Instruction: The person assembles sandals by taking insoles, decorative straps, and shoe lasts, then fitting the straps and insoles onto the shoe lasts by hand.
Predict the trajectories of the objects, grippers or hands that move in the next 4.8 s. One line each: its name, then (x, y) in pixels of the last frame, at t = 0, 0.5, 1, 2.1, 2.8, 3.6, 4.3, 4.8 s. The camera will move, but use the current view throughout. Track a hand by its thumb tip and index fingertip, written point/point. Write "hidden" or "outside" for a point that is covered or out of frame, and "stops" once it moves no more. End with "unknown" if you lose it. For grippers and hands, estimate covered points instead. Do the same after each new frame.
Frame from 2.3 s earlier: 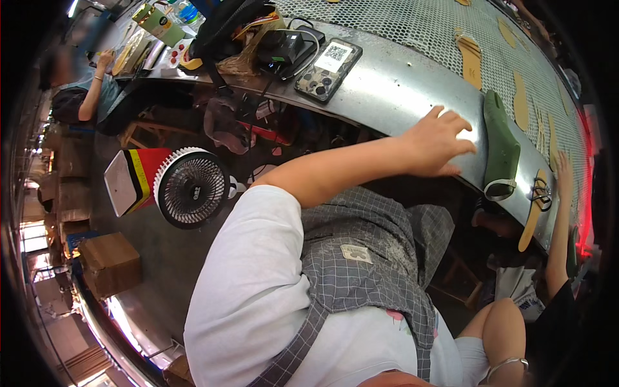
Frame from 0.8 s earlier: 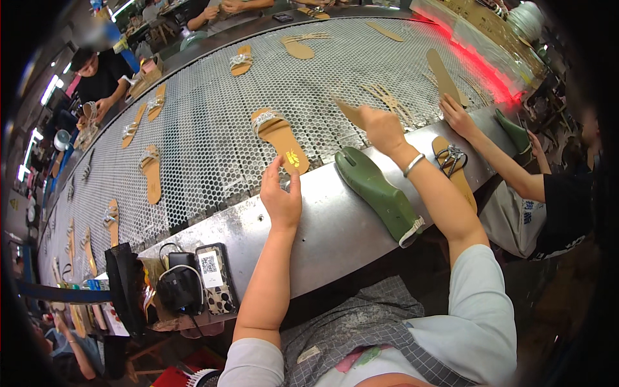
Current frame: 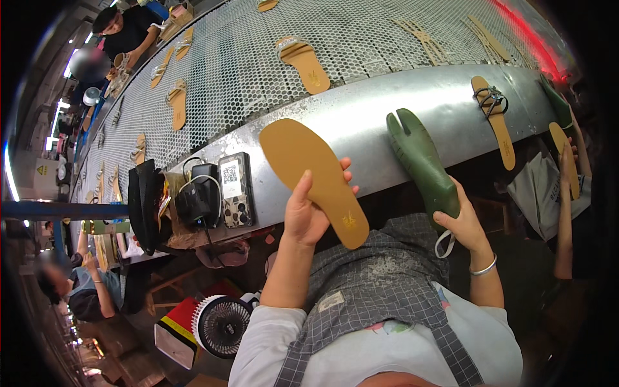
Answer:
green shoe last: (424, 166) (323, 172) (360, 145) (354, 108) (401, 219) (407, 227) (437, 228) (448, 244)
tan insole: (311, 179) (328, 194) (363, 161) (321, 98) (393, 190) (390, 187) (412, 208) (424, 238)
silver rhinestone strap: (422, 39) (422, 39) (422, 39) (474, 115) (408, 261) (411, 211) (446, 218) (462, 237)
left hand: (308, 170)/(333, 158) (318, 173)/(332, 147) (313, 112)/(347, 106) (346, 111)/(381, 102) (394, 236)/(419, 198) (376, 206)/(375, 203) (399, 215)/(406, 215) (435, 242)/(446, 181)
right hand: (433, 216)/(441, 178) (404, 229)/(406, 219) (412, 173)/(413, 167) (500, 80)/(479, 94) (425, 241)/(409, 233) (437, 181)/(426, 190) (445, 181)/(436, 200) (444, 206)/(425, 216)

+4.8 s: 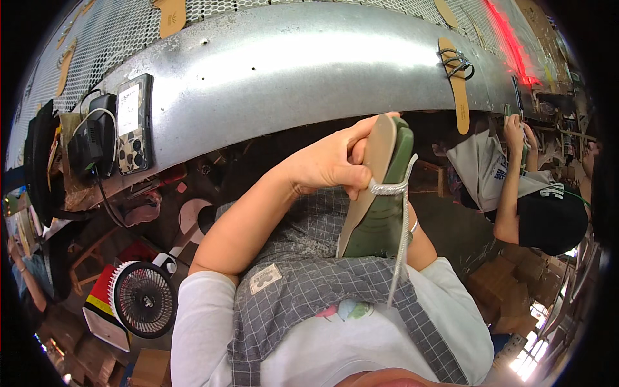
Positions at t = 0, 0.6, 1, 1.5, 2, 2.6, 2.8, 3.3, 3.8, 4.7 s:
green shoe last: (385, 193) (390, 191) (392, 190) (401, 184) (400, 195) (339, 180) (319, 191) (319, 202) (314, 204) (302, 215)
tan insole: (368, 184) (377, 167) (380, 172) (390, 157) (391, 174) (332, 117) (357, 140) (381, 163) (378, 165) (359, 180)
silver rhinestone strap: (403, 189) (407, 176) (412, 181) (415, 180) (420, 184) (348, 178) (304, 183) (303, 198) (311, 189) (296, 194)
left hand: (378, 191)/(388, 123) (361, 213)/(345, 216) (358, 190)/(343, 202) (390, 236)/(352, 235) (359, 204)/(342, 208) (368, 129)/(353, 79) (315, 130)/(309, 108) (316, 149)/(310, 117) (306, 144)/(300, 127) (266, 153)/(280, 139)
right hand: (383, 149)/(358, 158) (394, 150)/(374, 149) (397, 145)/(382, 152) (402, 147)/(379, 148) (406, 156)/(386, 155) (389, 130)/(369, 143) (370, 145)/(368, 159) (328, 148)/(307, 158) (380, 180)/(373, 188) (354, 199)/(353, 205)

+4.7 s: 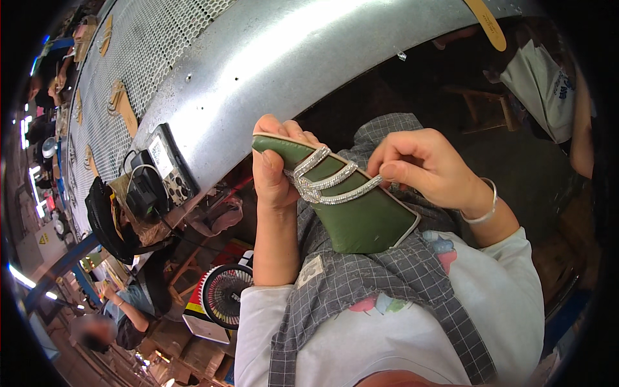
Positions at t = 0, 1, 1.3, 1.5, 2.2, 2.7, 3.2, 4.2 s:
green shoe last: (340, 198) (305, 81) (368, 94) outside outside stops
tan insole: (346, 164) (149, 27) (126, 23) (101, 91) stops
silver rhinestone strap: (308, 188) (234, 34) (123, 15) (97, 84) stops
left hand: (261, 160)/(280, 136) (301, 87)/(229, 28) (123, 42)/(119, 54) (166, 36)/(146, 49) (173, 27)/(153, 38) (182, 22)/(163, 30) (187, 18)/(169, 23) (201, 14)/(181, 16)
right hand: (380, 173)/(385, 177) (362, 173)/(339, 78) (419, 171)/(362, 110) (417, 66)/(402, 2) unknown

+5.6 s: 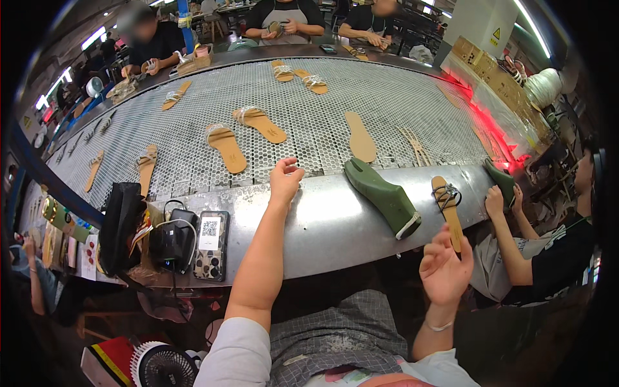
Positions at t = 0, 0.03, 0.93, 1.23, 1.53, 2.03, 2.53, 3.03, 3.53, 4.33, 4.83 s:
green shoe last: (383, 197) (383, 197) (383, 197) (383, 197) (383, 197) (383, 197) (383, 197) (383, 197) (383, 197) (376, 196) (384, 237)
tan insole: (360, 136) (360, 136) (360, 136) (360, 136) (360, 136) (360, 136) (360, 136) (360, 136) (360, 136) (313, 138) (318, 276)
left hand: (301, 172)/(295, 161) (299, 171)/(293, 161) (250, 246)/(237, 225) (224, 268)/(201, 251) (217, 253)/(195, 240) (315, 182)/(313, 158) (299, 166)/(290, 147) (300, 168)/(289, 148) (302, 169)/(290, 149) (316, 161)/(303, 152) (298, 255)/(295, 245)
right hand: (468, 241)/(449, 225) (485, 241)/(469, 224) (487, 312)/(437, 370) (403, 352)/(354, 347) (404, 278)/(395, 279) (398, 256)/(395, 261) (399, 254)/(396, 261) (413, 252)/(409, 257) (404, 252)/(402, 260) (389, 219)/(391, 195) (397, 277)/(408, 246)

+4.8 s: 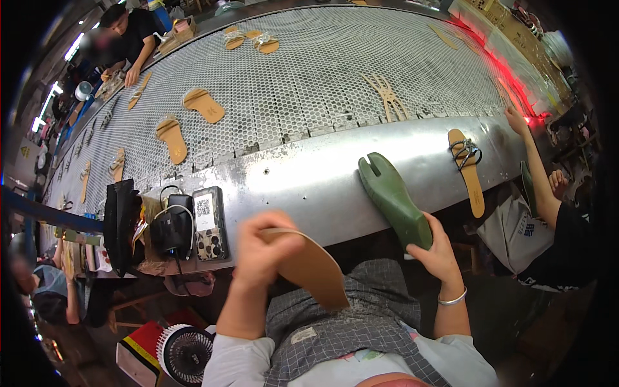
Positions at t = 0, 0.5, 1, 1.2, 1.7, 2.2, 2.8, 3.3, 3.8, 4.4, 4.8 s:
green shoe last: (395, 201) (346, 222) (349, 221) (330, 185) (330, 152) (335, 157) (363, 260) (364, 260) (362, 264) (366, 270) (369, 268)
tan insole: (308, 266) (295, 243) (353, 265) (336, 225) (285, 128) (286, 131) (355, 236) (359, 236) (361, 233) (360, 230) (362, 228)
silver rhinestone strap: (387, 95) (387, 95) (387, 95) (387, 95) (367, 95) (415, 109) (357, 310) (350, 302) (373, 301) (366, 257) (367, 255)
left hand: (287, 239)/(284, 227) (304, 233)/(323, 209) (280, 180)/(311, 168) (283, 152)/(318, 143) (312, 132)/(335, 129) (309, 132)/(339, 130) (356, 263)/(384, 236) (353, 257)/(386, 240) (330, 275)/(339, 275) (335, 249)/(339, 246) (339, 243)/(344, 242)
right hand: (410, 246)/(422, 210) (374, 279)/(374, 252) (365, 252)/(360, 243) (386, 208)/(384, 193) (371, 89)/(381, 83) (423, 86)/(403, 89) (377, 302)/(363, 292) (373, 302)/(362, 292) (408, 279)/(392, 290) (401, 227)/(387, 235) (393, 228)/(385, 236)

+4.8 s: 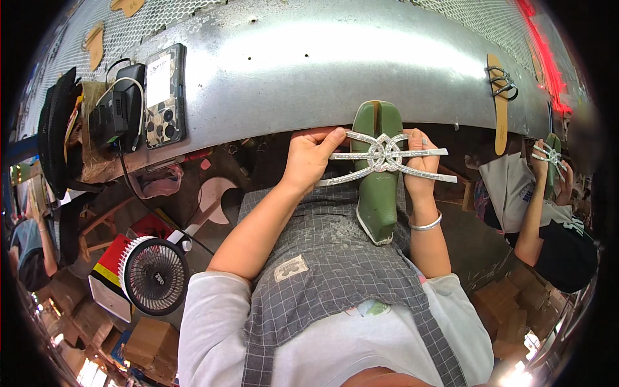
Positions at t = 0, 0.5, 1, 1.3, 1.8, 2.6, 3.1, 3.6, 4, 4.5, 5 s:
green shoe last: (377, 172) (430, 207) (424, 191) (420, 205) (426, 212) (432, 210) (387, 187) (367, 199) (369, 208) (356, 201) (355, 204)
tan insole: (376, 118) (421, 180) (417, 154) (413, 174) (414, 191) (426, 186) (414, 113) (385, 146) (386, 163) (377, 160) (373, 165)
silver rhinestone strap: (384, 154) (470, 218) (451, 190) (466, 201) (461, 219) (469, 214) (432, 205) (410, 203) (392, 215) (405, 205) (397, 209)
left hand: (342, 131)/(347, 131) (410, 197)/(411, 192) (426, 230)/(401, 214) (398, 220)/(387, 221) (407, 203)/(375, 206) (395, 213)/(386, 216) (420, 152)/(409, 96) (371, 141)/(356, 122) (370, 162)/(353, 135) (351, 156)/(346, 130) (343, 157)/(340, 131)
right hand: (414, 130)/(399, 137) (439, 152)/(409, 153) (422, 156)/(401, 156) (427, 156)/(407, 159) (424, 163)/(404, 160) (439, 169)/(417, 163) (441, 151)/(412, 146) (423, 152)/(422, 164) (378, 158)/(369, 171) (408, 221)/(408, 209) (408, 201)/(404, 197)

